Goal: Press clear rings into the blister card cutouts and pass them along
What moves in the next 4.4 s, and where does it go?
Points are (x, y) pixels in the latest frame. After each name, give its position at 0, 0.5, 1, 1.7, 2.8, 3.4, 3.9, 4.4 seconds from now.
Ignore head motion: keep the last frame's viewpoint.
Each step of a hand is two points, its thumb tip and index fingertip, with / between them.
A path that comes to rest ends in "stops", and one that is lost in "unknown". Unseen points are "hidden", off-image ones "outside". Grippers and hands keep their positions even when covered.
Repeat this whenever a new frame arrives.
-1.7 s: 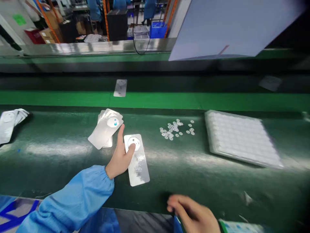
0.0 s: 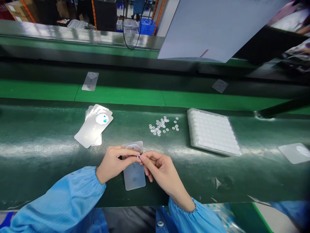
silver blister card: (134, 166) (131, 168) (133, 169) (123, 64) stops
silver blister card: (90, 82) (90, 82) (90, 82) (61, 74) hidden (139, 158) (131, 155) (122, 156)
small clear ring: hidden hidden hidden hidden hidden hidden (162, 128) (137, 149)
left hand: (139, 159)/(140, 156) (140, 161)/(127, 128) (138, 153)/(131, 133) (74, 76)/(61, 70) (146, 143)/(141, 140) (133, 142)/(130, 140) (129, 143)/(122, 127) (135, 148)/(137, 148)
right hand: (140, 155)/(139, 163) (138, 153)/(137, 158) (138, 150)/(143, 154) (129, 104)/(132, 106) (140, 163)/(140, 169) (166, 133)/(163, 132) (161, 129)/(159, 133) (135, 152)/(133, 154)

